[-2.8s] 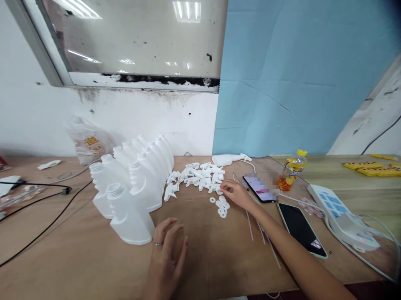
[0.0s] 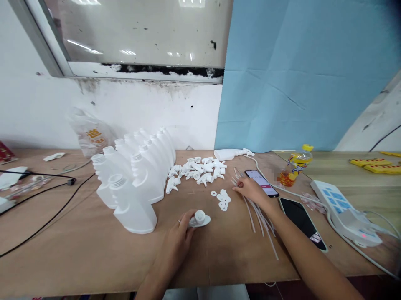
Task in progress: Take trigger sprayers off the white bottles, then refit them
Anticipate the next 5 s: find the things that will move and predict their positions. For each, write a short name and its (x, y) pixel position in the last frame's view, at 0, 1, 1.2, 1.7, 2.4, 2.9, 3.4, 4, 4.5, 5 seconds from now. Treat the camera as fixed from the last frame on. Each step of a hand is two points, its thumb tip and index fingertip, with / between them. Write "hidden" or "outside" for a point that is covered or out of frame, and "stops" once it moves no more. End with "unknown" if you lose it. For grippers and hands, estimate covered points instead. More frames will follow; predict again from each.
white plastic bottle: (135, 208) (135, 208) (135, 208) (135, 208) (133, 206) (154, 207) (165, 211) (177, 213) stops
white trigger sprayer: (200, 219) (200, 219) (200, 219) (199, 221) (249, 164) (267, 156) (250, 161) (220, 186) (218, 190) (217, 189)
thin plastic dip tube: (251, 206) (215, 183) (208, 176) (193, 184) (206, 179) (228, 172) (219, 177) hidden hidden hidden
left hand: (180, 228)/(186, 213) (185, 226)/(189, 217) (185, 226)/(189, 217) (185, 226)/(188, 217) (141, 215)/(89, 208) (142, 219)/(135, 202) (150, 223)/(152, 203) (159, 226)/(171, 205) (162, 226)/(174, 206) (161, 225)/(174, 205)
right hand: (226, 187)/(229, 188) (189, 207)/(190, 212) (190, 208)/(192, 213) (188, 212)/(190, 217) (235, 172)/(230, 167) (256, 161)/(247, 162) (236, 167)/(232, 165) (205, 194)/(203, 181) (201, 199)/(204, 183) (201, 200)/(205, 184)

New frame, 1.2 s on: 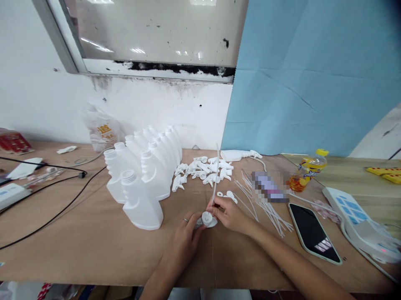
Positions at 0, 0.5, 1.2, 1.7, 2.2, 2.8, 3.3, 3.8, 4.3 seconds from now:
white plastic bottle: (142, 205) (142, 205) (142, 203) (162, 204) (173, 209) (184, 212) (185, 213) stops
white trigger sprayer: (207, 220) (207, 221) (261, 167) (283, 159) (263, 164) (229, 188) (228, 191) (227, 191) (229, 193)
thin plastic dip tube: (217, 177) (202, 184) (215, 179) (239, 174) (229, 179) hidden hidden hidden hidden
left hand: (192, 226)/(196, 217) (192, 225)/(195, 217) (150, 212)/(102, 202) (151, 215)/(145, 198) (158, 221)/(161, 201) (167, 224)/(179, 204) (169, 224)/(182, 205) (169, 223)/(182, 204) (172, 227)/(183, 207)
right hand: (198, 208)/(199, 213) (196, 212)/(198, 217) (246, 174)/(241, 169) (270, 164)/(260, 165) (248, 169)/(243, 167) (214, 195)/(212, 182) (210, 200)/(212, 184) (210, 201)/(213, 184) (208, 196)/(210, 197)

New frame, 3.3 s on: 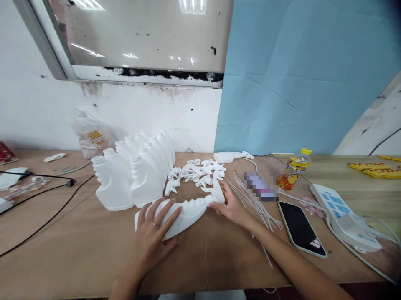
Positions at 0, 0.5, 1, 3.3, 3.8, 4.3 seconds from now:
white plastic bottle: (177, 217) (178, 216) (179, 218) (227, 177) (242, 161) hidden
white trigger sprayer: (217, 193) (217, 192) (219, 194) (250, 136) (269, 155) hidden
left hand: (160, 228)/(173, 208) (160, 227)/(173, 207) (163, 231)/(174, 210) (163, 230)/(169, 223) (163, 231)/(169, 226) (163, 231)/(170, 227)
right hand: (200, 202)/(203, 185) (200, 203)/(204, 186) (199, 198)/(201, 199) (239, 137)/(232, 140) (257, 149)/(255, 150) unknown

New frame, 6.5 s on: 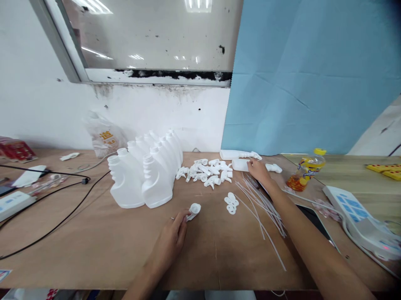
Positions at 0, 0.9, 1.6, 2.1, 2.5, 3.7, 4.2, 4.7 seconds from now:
white trigger sprayer: (194, 211) (200, 218) (203, 220) stops
thin plastic dip tube: hidden hidden hidden hidden (265, 211) (229, 177) (222, 197) (228, 250)
left hand: (175, 221)/(181, 215) (178, 225)/(187, 213) (186, 227)/(191, 216) (187, 227)/(188, 218) (187, 227)/(190, 217) (188, 227)/(193, 216) stops
right hand: (240, 162)/(240, 163) (195, 224)/(188, 213) (202, 216)/(192, 218) (221, 192)/(216, 193) (236, 199)/(237, 200) (201, 197)/(197, 202) (195, 211)/(195, 215) (196, 215)/(196, 221)

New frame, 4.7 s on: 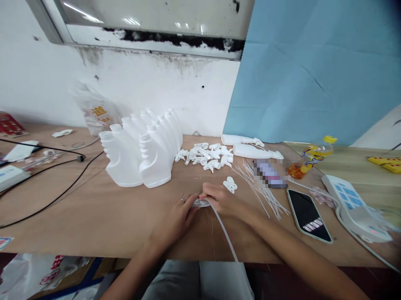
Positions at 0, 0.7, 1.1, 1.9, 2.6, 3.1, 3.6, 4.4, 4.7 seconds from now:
white plastic bottle: (155, 164) (155, 164) (160, 160) (175, 183) (192, 197) (192, 197) (190, 198) (192, 200) (194, 198)
white trigger sprayer: (202, 202) (221, 188) (255, 160) (259, 157) (235, 174) (235, 175) (232, 176) (234, 177) (235, 179)
thin plastic dip tube: (224, 230) (200, 152) (209, 164) (221, 166) hidden hidden hidden hidden hidden
left hand: (186, 209)/(192, 200) (166, 177)/(154, 165) (155, 162)/(132, 151) (166, 185)/(173, 169) (183, 195)/(189, 180) (184, 196)/(190, 180) (183, 196)/(189, 181) (183, 196)/(191, 181) (197, 203)/(196, 173)
right hand: (194, 197)/(194, 203) (206, 190)/(200, 178) (244, 155)/(234, 161) (240, 159)/(236, 160) (209, 181)/(211, 172) (209, 184)/(211, 171) (207, 188)/(208, 181) (210, 183)/(217, 191) (207, 184)/(212, 191)

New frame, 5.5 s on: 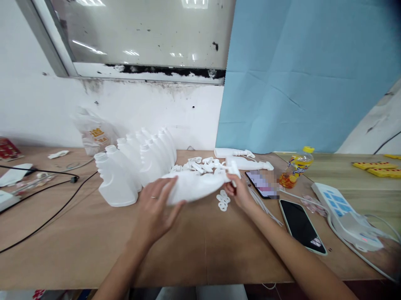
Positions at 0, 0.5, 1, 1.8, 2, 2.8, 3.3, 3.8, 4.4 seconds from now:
white plastic bottle: (188, 187) (208, 148) (206, 144) stops
white plastic bottle: (116, 182) (117, 179) (116, 180) (129, 189) (129, 193) stops
white trigger sprayer: (232, 169) (230, 144) (225, 144) stops
white trigger sprayer: hidden hidden (204, 178) (205, 178) (203, 181) (204, 195) (199, 198) stops
left hand: (169, 202)/(167, 178) (127, 186)/(86, 172) (132, 194)/(90, 181) (138, 198)/(102, 184) (140, 204)/(112, 190) (191, 198)/(195, 192) (185, 193)/(191, 191) (188, 204)/(191, 196) (190, 202)/(190, 194)
right hand: (217, 174)/(221, 185) (218, 144)/(219, 148) (216, 189)/(215, 186) (203, 181)/(202, 184) (201, 182)/(199, 186) (193, 193)/(193, 193) (191, 195)/(190, 195) (191, 200)/(190, 196) (197, 194)/(194, 190)

